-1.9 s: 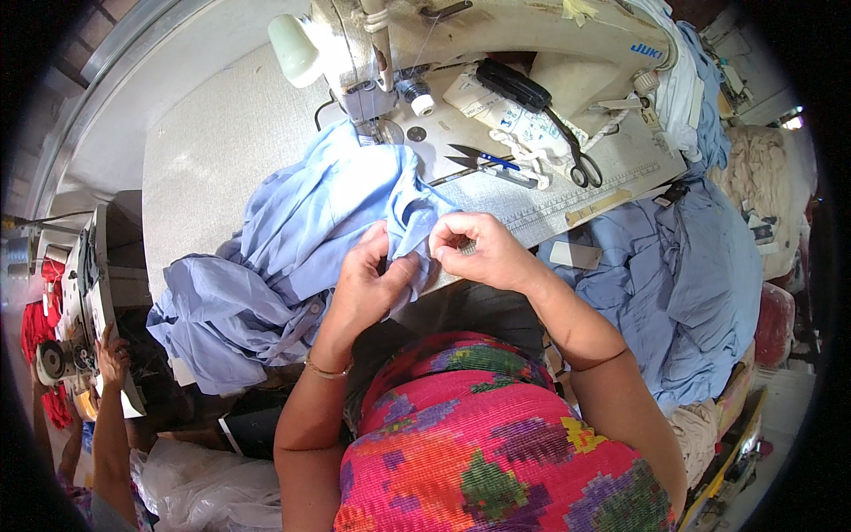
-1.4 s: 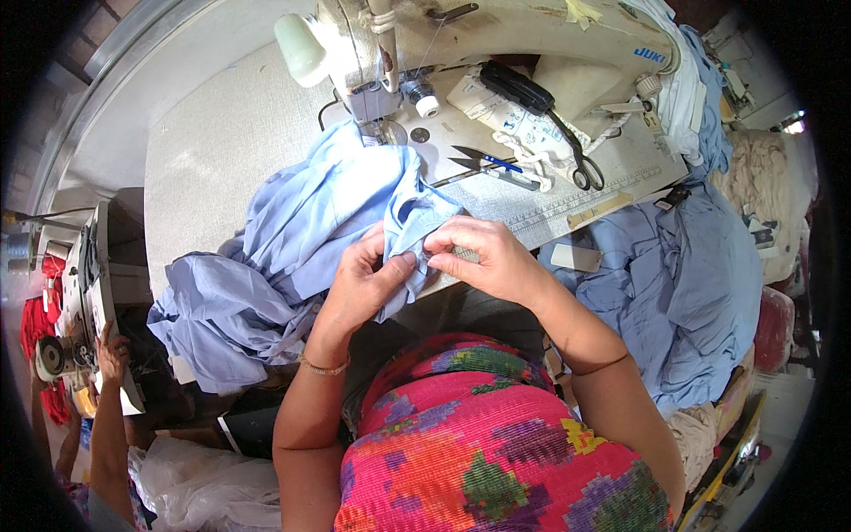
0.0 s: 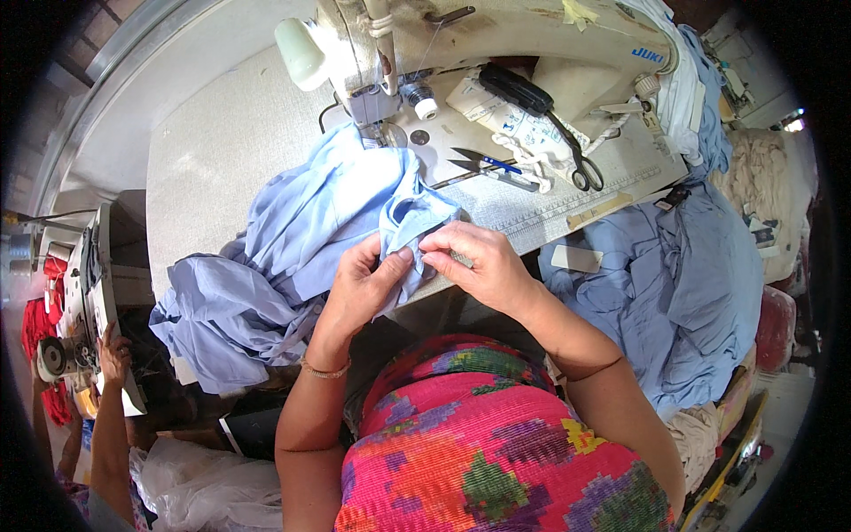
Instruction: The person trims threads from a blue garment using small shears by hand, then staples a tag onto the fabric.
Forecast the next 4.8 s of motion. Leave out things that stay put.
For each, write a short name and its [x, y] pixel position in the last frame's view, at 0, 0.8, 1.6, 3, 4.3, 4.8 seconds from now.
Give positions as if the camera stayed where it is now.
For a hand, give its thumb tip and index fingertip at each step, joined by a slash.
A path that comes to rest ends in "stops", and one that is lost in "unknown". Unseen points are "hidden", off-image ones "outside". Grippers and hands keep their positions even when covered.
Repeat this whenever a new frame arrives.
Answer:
left hand: [408, 254]/[416, 250] [410, 258]/[420, 252] [403, 255]/[415, 242] [440, 293]/[447, 260] [413, 244]/[416, 251] [422, 269]/[413, 261]
right hand: [431, 259]/[428, 245] [439, 254]/[436, 250] [437, 247]/[435, 237] [447, 240]/[416, 234] [429, 259]/[419, 205] [431, 255]/[424, 205]

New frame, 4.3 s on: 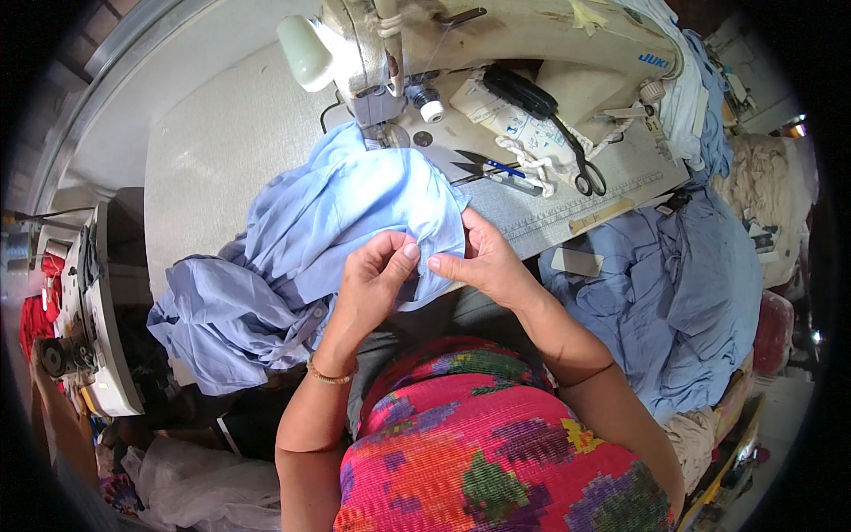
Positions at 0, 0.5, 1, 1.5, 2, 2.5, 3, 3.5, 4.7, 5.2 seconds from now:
left hand: [415, 248]/[418, 254] [424, 273]/[416, 265] [402, 273]/[399, 282] [416, 261]/[412, 270] [413, 260]/[408, 273] [413, 256]/[409, 267] [413, 258]/[409, 267] [413, 258]/[409, 267] [416, 273]/[412, 266] [415, 270]/[410, 262]
right hand: [431, 264]/[422, 208] [434, 260]/[427, 208] [439, 251]/[430, 207] [434, 261]/[426, 209] [430, 260]/[424, 209] [428, 264]/[422, 209] [427, 263]/[420, 212] [428, 260]/[418, 213] [431, 259]/[428, 209] [429, 267]/[434, 235]

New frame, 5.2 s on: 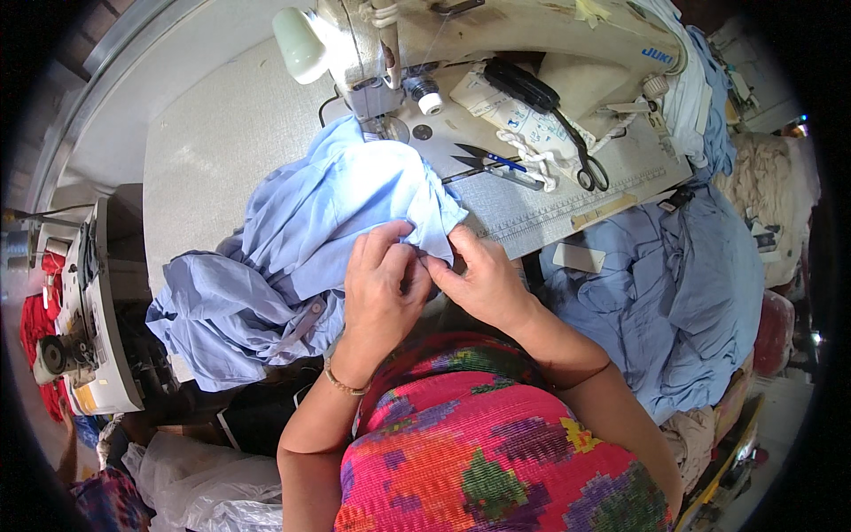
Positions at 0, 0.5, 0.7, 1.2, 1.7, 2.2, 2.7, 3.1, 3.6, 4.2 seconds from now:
left hand: [414, 265]/[409, 257] [398, 261]/[397, 253] [399, 262]/[395, 256] [412, 267]/[407, 252] [403, 264]/[400, 253] [404, 258]/[402, 251] [408, 265]/[406, 254] [407, 259]/[404, 257] [411, 264]/[406, 267] [416, 271]/[414, 268]
right hand: [429, 262]/[434, 229] [427, 261]/[421, 216] [426, 260]/[420, 213] [427, 259]/[425, 229] [426, 257]/[423, 225] [424, 259]/[421, 228] [428, 250]/[418, 209] [427, 253]/[419, 219] [424, 253]/[417, 216] [423, 246]/[422, 205]

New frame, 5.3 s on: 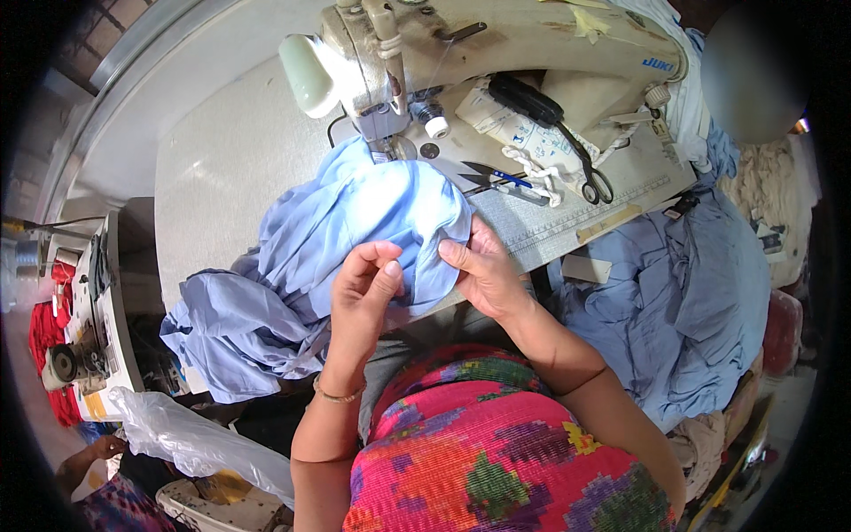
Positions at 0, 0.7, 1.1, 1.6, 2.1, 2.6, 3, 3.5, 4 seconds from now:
small blue-handled thread snips: [503, 182] [503, 182] [502, 181] [491, 284] [481, 282] [482, 259] [500, 194] [507, 197] [507, 197]
knotted white cord: [537, 170] [537, 170] [537, 170] [537, 170] [537, 170] [537, 170] [548, 178] [546, 190] [546, 190]
left hand: [400, 265]/[396, 251] [432, 281]/[431, 285] [435, 283]/[434, 287] [437, 284]/[435, 283] [439, 290]/[438, 284] [451, 300]/[442, 293] [463, 320]/[460, 293] [430, 299]/[433, 285] [417, 258]/[417, 249]
right hand: [441, 240]/[435, 207] [502, 205]/[494, 179] [510, 188]/[501, 173] [483, 291]/[481, 273] [471, 293]/[480, 272] [482, 266]/[491, 252] [499, 210]/[494, 184] [468, 276]/[457, 258] [428, 234]/[424, 245]

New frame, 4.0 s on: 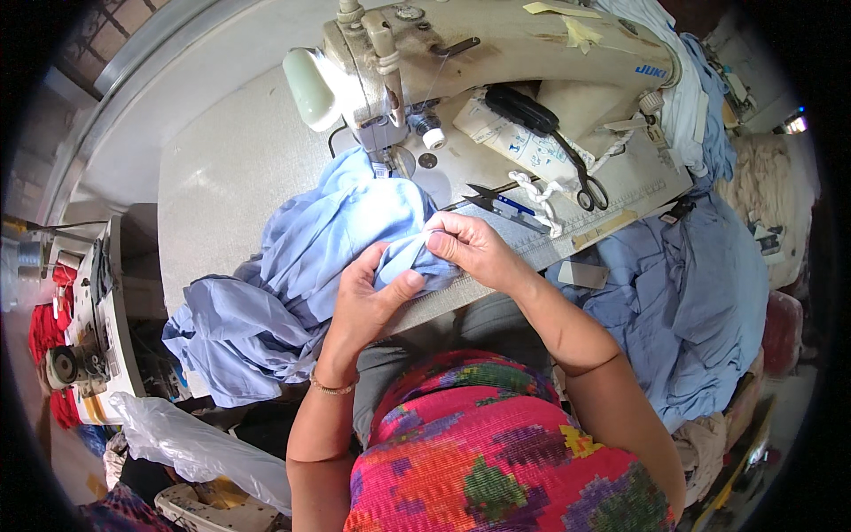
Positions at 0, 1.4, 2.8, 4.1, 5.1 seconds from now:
small blue-handled thread snips: [505, 206] [505, 206] [505, 206] [505, 206] [473, 262]
left hand: [415, 265]/[415, 256] [406, 272]/[417, 257] [407, 253]/[417, 249] [414, 264]/[418, 234] [424, 269]/[424, 259]
right hand: [426, 242]/[422, 252] [420, 249]/[414, 229] [431, 277]/[437, 269] [434, 259]/[429, 255] [451, 277]/[456, 262]

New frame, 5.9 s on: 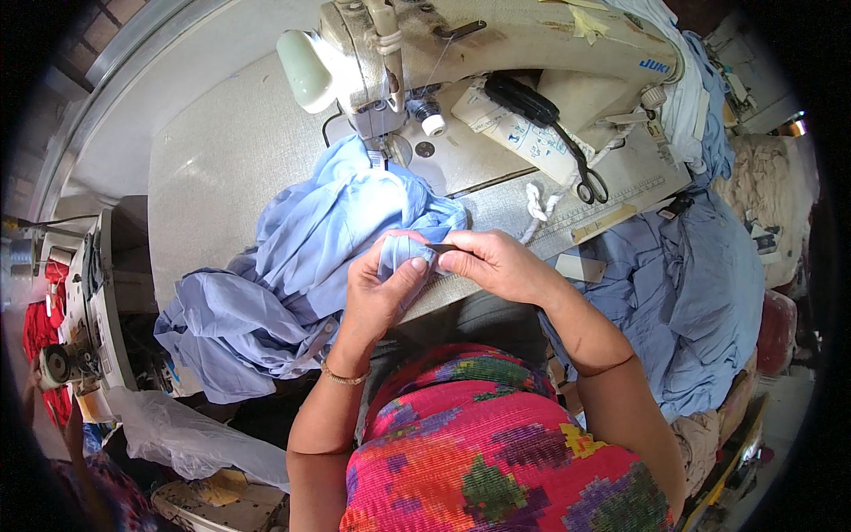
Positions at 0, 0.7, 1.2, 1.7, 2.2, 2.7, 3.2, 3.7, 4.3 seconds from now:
small blue-handled thread snips: [452, 250] [514, 186] stops
left hand: [423, 261]/[425, 248] [394, 242]/[426, 233] [392, 244]/[424, 235] [419, 268]/[425, 257] [400, 261]/[410, 254] [417, 265]/[421, 261] [414, 260]/[419, 257] [444, 300]/[456, 276] [419, 267]/[428, 245]
right hand: [444, 261]/[450, 259] [442, 255]/[437, 241] [438, 259]/[444, 248] [436, 261]/[440, 255] [445, 256]/[449, 241] [437, 263]/[437, 227] [441, 262]/[439, 243] [448, 271]/[434, 255] [443, 259]/[437, 252]

